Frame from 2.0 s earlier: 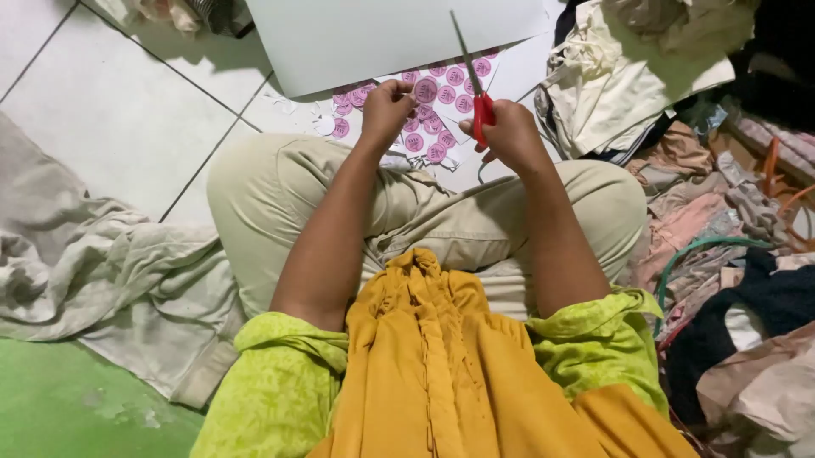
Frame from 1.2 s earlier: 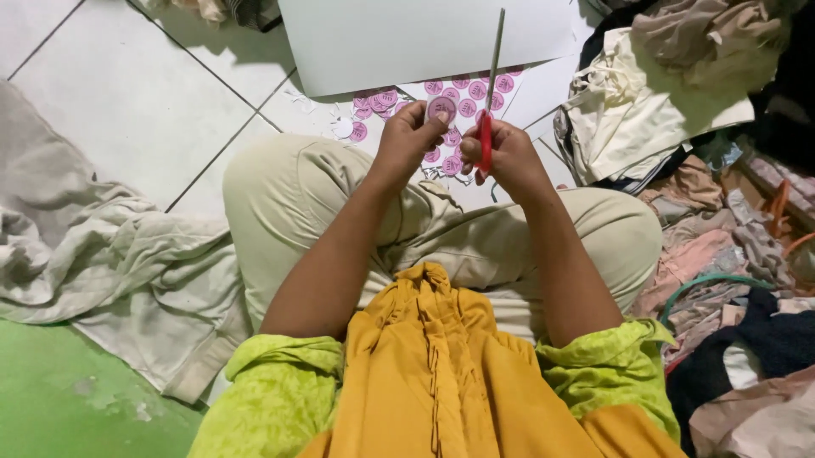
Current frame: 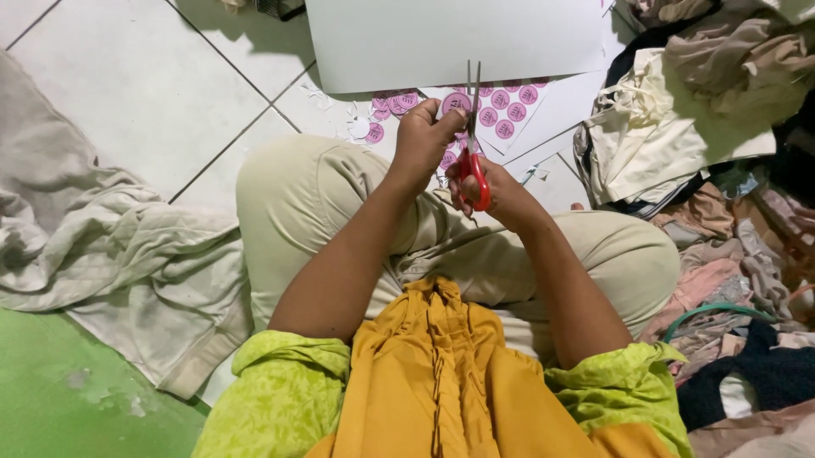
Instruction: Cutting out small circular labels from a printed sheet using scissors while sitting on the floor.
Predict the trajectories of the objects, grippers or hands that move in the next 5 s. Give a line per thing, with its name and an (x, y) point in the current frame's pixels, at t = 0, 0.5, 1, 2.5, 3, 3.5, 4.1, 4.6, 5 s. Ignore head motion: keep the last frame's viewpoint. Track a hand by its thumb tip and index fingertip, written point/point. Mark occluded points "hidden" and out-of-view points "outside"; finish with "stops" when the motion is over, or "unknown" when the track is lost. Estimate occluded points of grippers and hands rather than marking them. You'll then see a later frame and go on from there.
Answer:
red-handled scissors: (472, 146) (471, 144) (471, 142) (465, 148) (466, 117) (441, 125) (438, 127) (436, 123) (441, 121)
round pink label: (456, 107) (456, 106) (454, 104) (436, 104) (418, 85) stops
left hand: (463, 113)/(461, 120) (463, 113)/(462, 119) (461, 111)/(460, 117) (446, 114)/(443, 117) (425, 98)/(422, 104) (420, 90)/(421, 100) stops
right hand: (459, 180)/(451, 176) (461, 180)/(451, 175) (463, 177)/(453, 174) (450, 179)/(457, 183) (445, 146)/(443, 147) (428, 155)/(421, 154) (425, 163)/(424, 161) (422, 155)/(421, 157) (425, 150)/(426, 155)

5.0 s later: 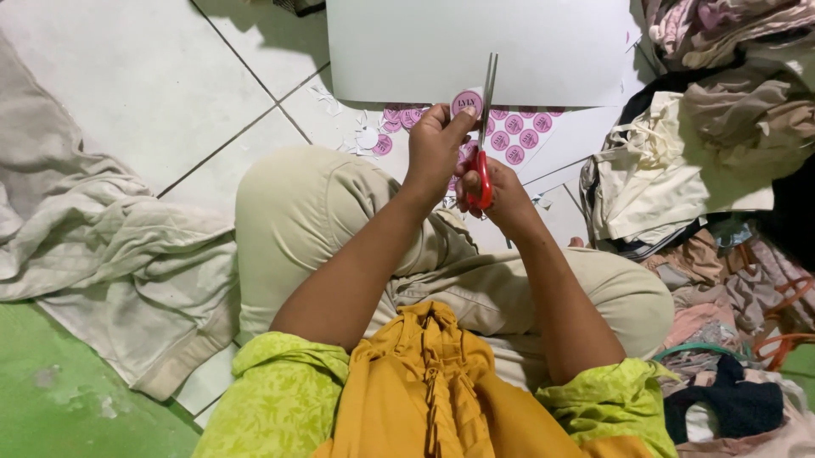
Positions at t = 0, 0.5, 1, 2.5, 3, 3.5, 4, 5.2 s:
red-handled scissors: (481, 142) (480, 151) (485, 149) (493, 155) (488, 159) (492, 163) (493, 164) (494, 146)
round pink label: (467, 106) (466, 112) (472, 111) (468, 112) (462, 110) (466, 117) (465, 122) (462, 90)
left hand: (474, 111)/(474, 121) (472, 121)/(468, 129) (477, 122)/(471, 131) (471, 121)/(467, 129) (472, 114)/(472, 115) (483, 124)/(475, 130) (479, 132)/(473, 135) (475, 88)/(472, 93)
right hand: (464, 171)/(460, 173) (476, 181)/(456, 185) (485, 185)/(462, 185) (484, 195)/(484, 190) (475, 201)/(476, 196) (484, 211)/(477, 195) (486, 209)/(484, 198) (485, 180)/(494, 174)

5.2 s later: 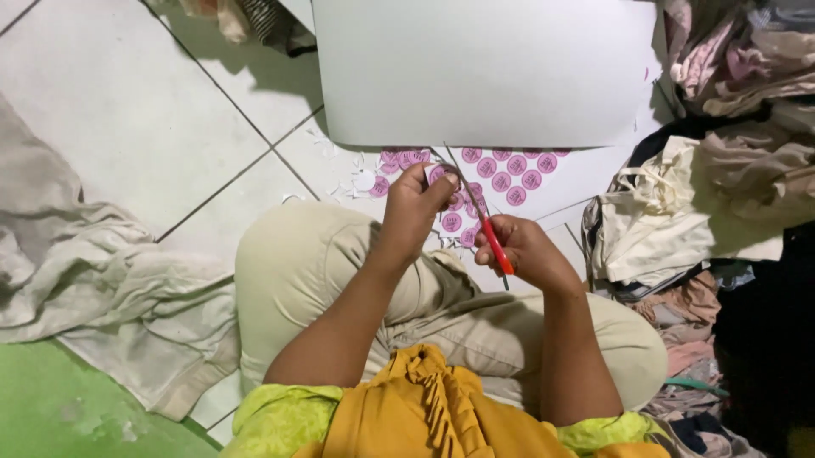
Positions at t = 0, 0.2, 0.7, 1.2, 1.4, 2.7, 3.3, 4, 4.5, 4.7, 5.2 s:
red-handled scissors: (481, 215) (474, 205) (479, 202) (478, 208) (476, 207) (513, 228) (591, 291) (517, 258) (479, 221) stops
round pink label: (443, 178) (441, 160) (457, 169) (456, 173) (456, 173) (478, 216) (513, 263) (496, 238) (469, 179) stops
left hand: (456, 178)/(453, 180) (456, 159)/(449, 166) (469, 172)/(459, 182) (471, 177)/(460, 185) (472, 178)/(461, 187) (490, 226)/(480, 226) (532, 276)/(511, 277) (510, 253)/(498, 255) (483, 185)/(473, 197) stops
right hand: (471, 253)/(481, 241) (465, 248)/(475, 238) (482, 248)/(467, 235) (480, 250)/(469, 234) (478, 251)/(467, 235) (496, 255)/(499, 260) (549, 328)/(542, 299) (492, 297)/(491, 276) (481, 267)/(454, 246) stops

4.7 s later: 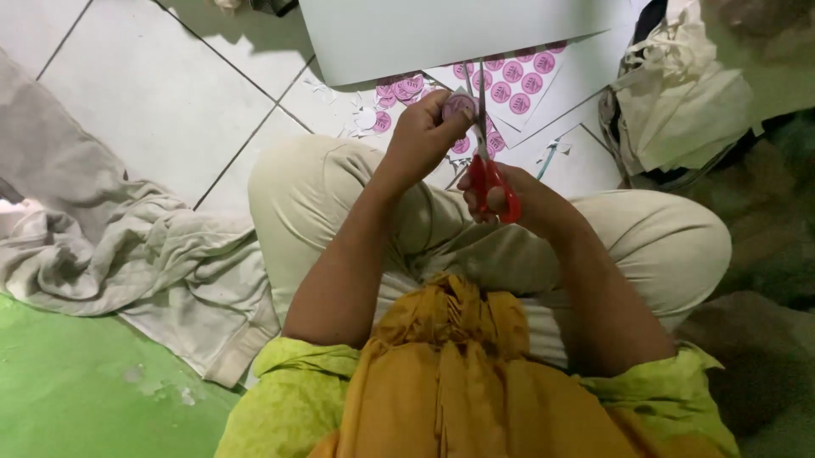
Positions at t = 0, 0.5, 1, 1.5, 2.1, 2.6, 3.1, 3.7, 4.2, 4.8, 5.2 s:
left hand: (473, 115)/(465, 128) (473, 115)/(467, 129) (471, 117)/(466, 130) (471, 120)/(466, 133) (467, 113)/(459, 126) (469, 113)/(461, 123) (459, 118)/(461, 119) (456, 120)/(452, 121) (454, 115)/(456, 120) stops
right hand: (493, 195)/(464, 187) (491, 195)/(464, 187) (479, 194)/(465, 187) (477, 196)/(463, 186) (468, 185)/(465, 187) (468, 188)/(464, 188) (469, 187)/(465, 192) (465, 194)/(467, 201) stops

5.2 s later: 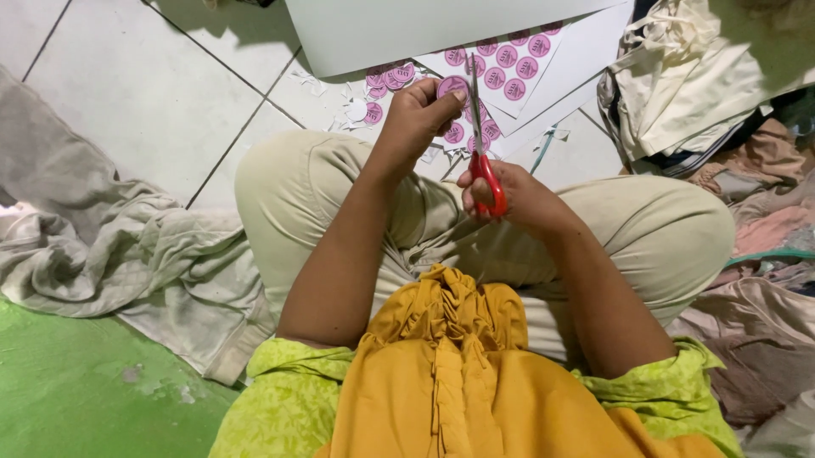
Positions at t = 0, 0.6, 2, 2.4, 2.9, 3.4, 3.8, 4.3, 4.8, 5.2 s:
red-handled scissors: (478, 145) (480, 145) (473, 149) (473, 150) (538, 120) (576, 127) (554, 144) (545, 140) (583, 110) (608, 103)
round pink label: (452, 90) (459, 103) (444, 107) (442, 107) (441, 96) hidden hidden hidden hidden hidden
paper strip with two pink labels: hidden hidden hidden hidden hidden hidden hidden (464, 102) (483, 76) (544, 114)
left hand: (460, 96)/(459, 105) (466, 110)/(466, 118) (451, 121)/(449, 120) (447, 120)/(442, 123) (441, 106)/(439, 110) (423, 107)/(425, 83) (424, 104)/(424, 90) (440, 101)/(441, 98) (466, 81)/(468, 85) (523, 121)/(523, 114)
right hand: (472, 184)/(462, 185) (476, 175)/(458, 179) (466, 185)/(463, 188) (464, 185)/(465, 190) (502, 154)/(514, 145) (542, 176)/(574, 165) (534, 195)/(562, 174) (540, 198)/(559, 167) (545, 151)/(561, 144) (555, 146)/(571, 131)

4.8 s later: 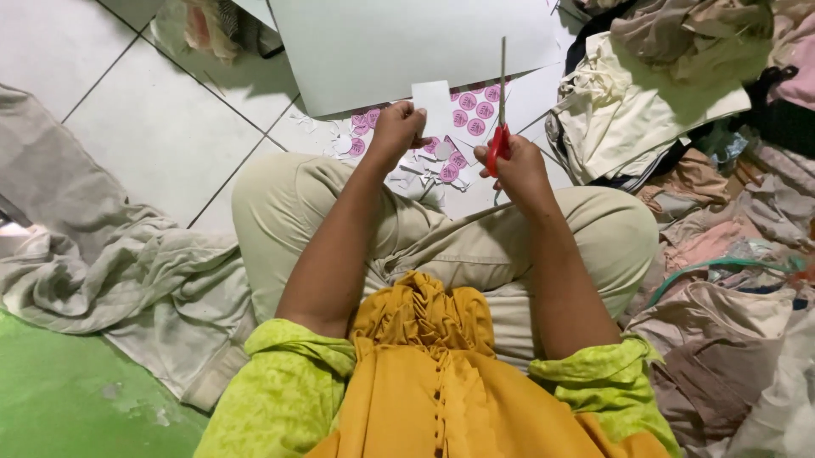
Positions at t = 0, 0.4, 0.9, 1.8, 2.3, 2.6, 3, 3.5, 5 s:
red-handled scissors: (502, 120) (518, 112) (452, 153) (472, 146) (454, 151) stops
paper strip with two pink labels: (433, 108) (476, 127) (462, 133) (428, 81) (446, 98) stops
left hand: (420, 111)/(422, 116) (461, 134)/(463, 131) (457, 125)/(459, 128) (416, 91)/(421, 94) (432, 98)/(430, 112) stops
right hand: (476, 150)/(492, 150) (484, 147)/(496, 137) (460, 147)/(476, 147) (446, 171)/(462, 178) (442, 178)/(446, 181) (445, 173)/(445, 180) (444, 175)/(447, 183) (443, 175)/(447, 184) (440, 175)/(453, 189)

